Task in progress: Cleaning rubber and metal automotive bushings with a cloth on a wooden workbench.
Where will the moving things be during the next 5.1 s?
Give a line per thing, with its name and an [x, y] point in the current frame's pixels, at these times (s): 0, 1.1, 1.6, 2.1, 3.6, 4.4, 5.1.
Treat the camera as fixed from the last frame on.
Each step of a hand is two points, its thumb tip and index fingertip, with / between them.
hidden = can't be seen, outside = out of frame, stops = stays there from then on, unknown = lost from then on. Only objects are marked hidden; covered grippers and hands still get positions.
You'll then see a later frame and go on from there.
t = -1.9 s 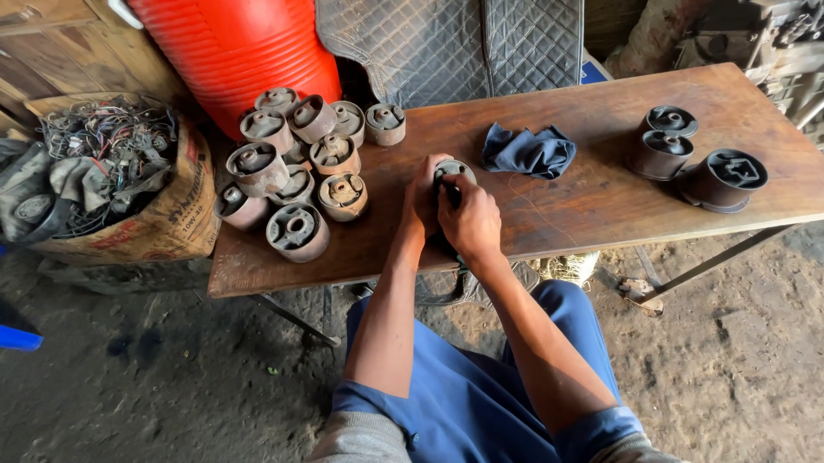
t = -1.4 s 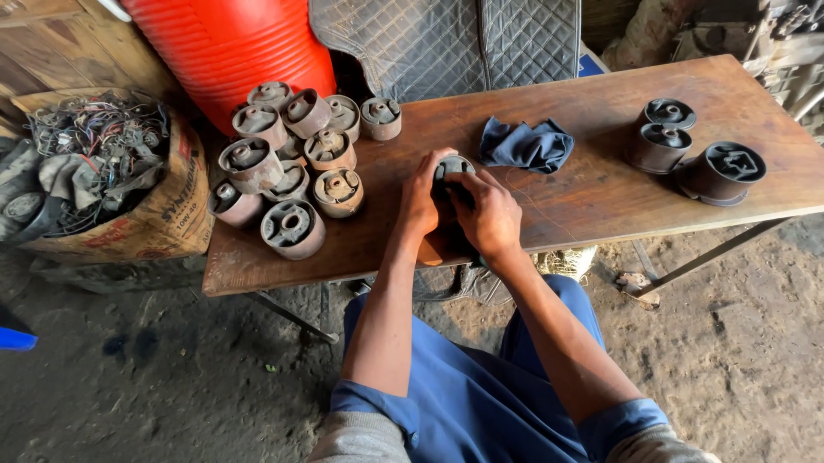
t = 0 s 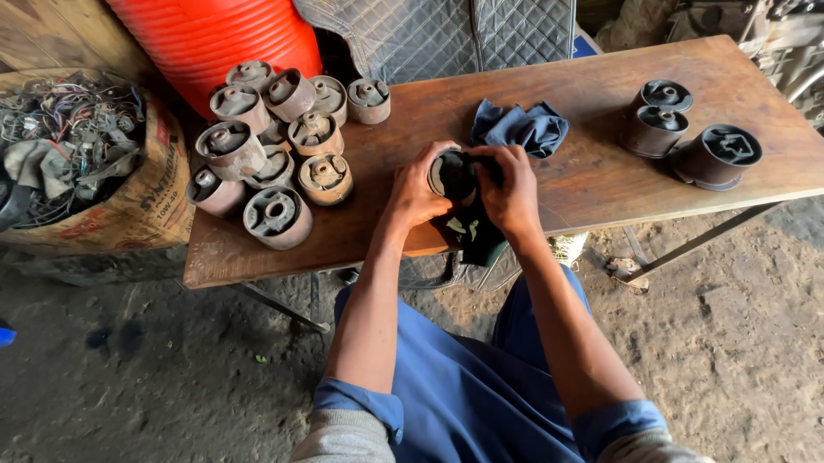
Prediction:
dark green cloth: [476, 229] [459, 223] [455, 225] [471, 231] [487, 222] [472, 233] [475, 229]
left hand: [449, 206]/[459, 145] [442, 199]/[460, 145] [442, 201]/[456, 147] [445, 204]/[459, 143] [469, 182]/[446, 148] [436, 138]/[445, 115] [454, 202]/[447, 131]
right hand: [479, 166]/[473, 149] [464, 190]/[467, 174] [464, 202]/[449, 189] [474, 187]/[463, 194] [504, 175]/[495, 159] [471, 178]/[473, 171] [474, 173]/[471, 169]

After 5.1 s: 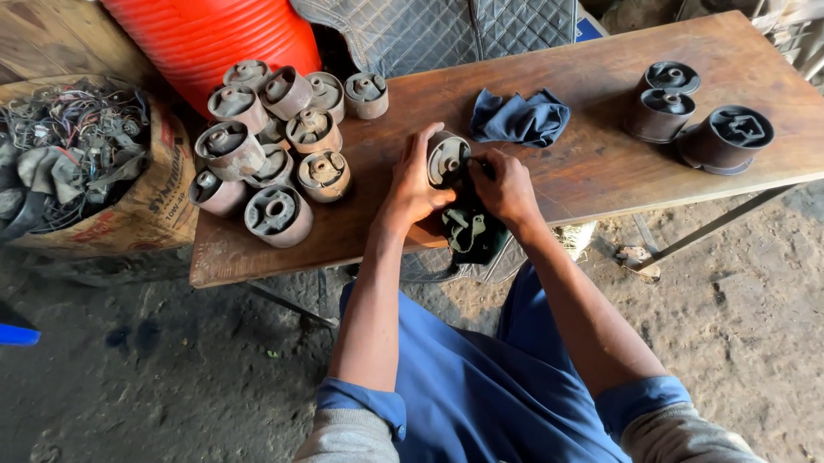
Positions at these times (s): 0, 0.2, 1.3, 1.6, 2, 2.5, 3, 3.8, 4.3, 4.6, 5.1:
left hand: [451, 195]/[442, 122] [454, 195]/[438, 128] [443, 197]/[447, 136] [447, 197]/[446, 138] [445, 195]/[445, 138] [438, 197]/[448, 137] [436, 196]/[449, 137] [442, 194]/[451, 138] [454, 190]/[446, 153] stops
right hand: [471, 165]/[469, 160] [472, 165]/[469, 163] [455, 164]/[441, 150] [467, 166]/[453, 149] [472, 179]/[464, 158] [465, 158]/[462, 143] [463, 166]/[450, 150] [462, 171]/[459, 153] [445, 183]/[436, 172] [445, 207]/[431, 195] [439, 183]/[442, 161]

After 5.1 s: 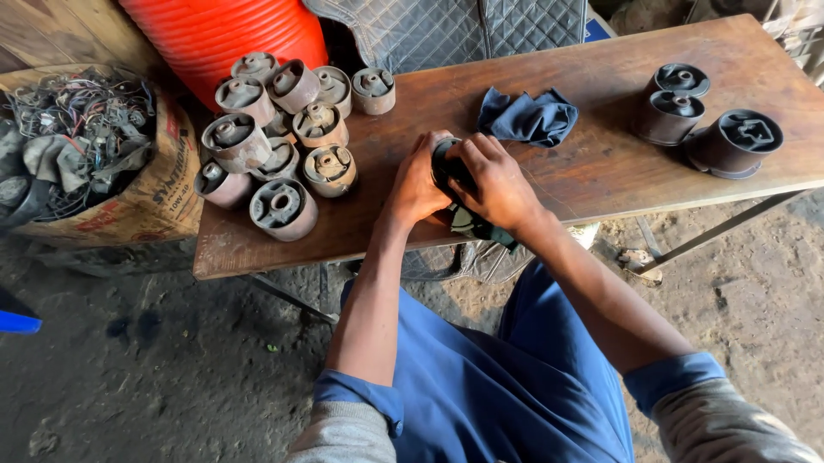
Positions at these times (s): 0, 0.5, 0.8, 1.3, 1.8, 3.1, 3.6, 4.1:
dark green cloth: [471, 216] [465, 208] [467, 213] [465, 211] [475, 215] [479, 190] [471, 196] [492, 192]
left hand: [448, 187]/[456, 149] [446, 192]/[456, 138] [453, 186]/[455, 140] [452, 196]/[450, 139] [452, 192]/[452, 137] [466, 194]/[452, 140] [454, 193]/[453, 139] [461, 196]/[456, 140]
right hand: [447, 179]/[451, 157] [454, 159]/[461, 139] [441, 184]/[444, 164] [445, 202]/[452, 188] [473, 186]/[460, 183] [475, 174]/[465, 169] [465, 198]/[459, 193] [497, 166]/[486, 156]

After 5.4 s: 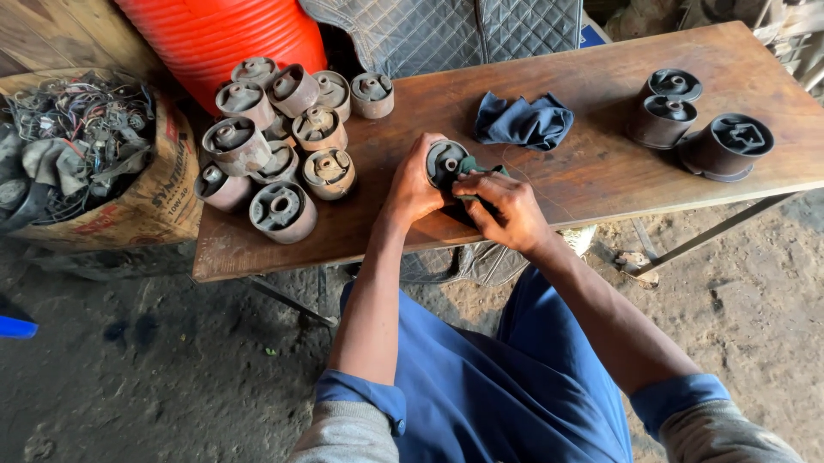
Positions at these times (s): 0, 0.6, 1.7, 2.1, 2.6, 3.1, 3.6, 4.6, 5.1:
dark green cloth: [474, 188] [477, 194] [470, 189] [476, 197] [471, 190] [469, 186] [499, 186] [544, 181] [519, 178]
left hand: [459, 195]/[450, 140] [463, 196]/[450, 143] [457, 196]/[450, 142] [448, 194]/[450, 144] [457, 197]/[451, 143] [452, 196]/[451, 142] [441, 196]/[448, 140] [467, 187]/[443, 142] [442, 150]/[433, 146]
right hand: [465, 198]/[455, 192] [470, 176]/[463, 159] [476, 180]/[469, 153] [473, 200]/[461, 175] [480, 181]/[470, 159] [476, 191]/[469, 162] [466, 210]/[455, 186] [559, 128]/[545, 151] [533, 133]/[537, 136]

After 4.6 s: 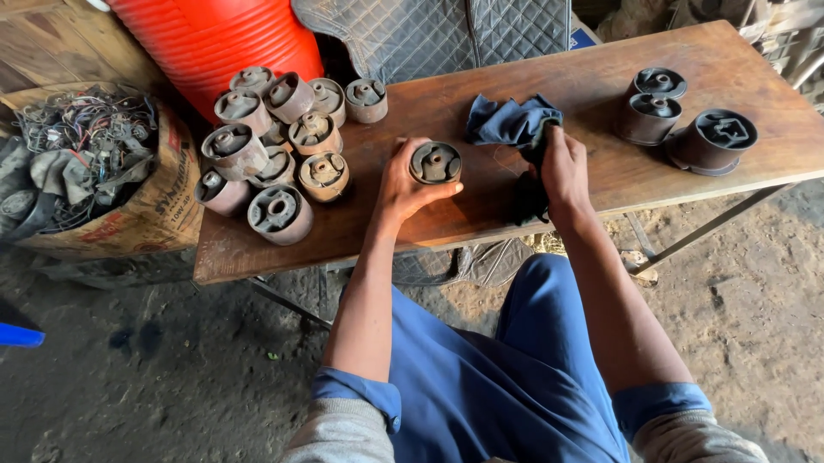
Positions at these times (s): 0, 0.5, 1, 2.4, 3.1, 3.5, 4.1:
small rubber and metal bushing: [435, 163] [427, 163] [419, 164] [421, 156] stops
dark green cloth: [532, 180] [506, 177] [487, 177] [495, 189] [485, 184] [479, 181] [652, 113]
left hand: [456, 187]/[432, 144] [430, 152]/[423, 149] [391, 147]/[400, 149] [419, 175]/[416, 139] [416, 176]/[413, 162] [440, 175]/[428, 139] [441, 169]/[413, 148]
right hand: [544, 128]/[531, 151] [518, 133]/[523, 136] [500, 146]/[493, 145] [439, 142]/[432, 121] [427, 129]/[418, 126] [451, 142]/[449, 151] [554, 104]/[581, 91]

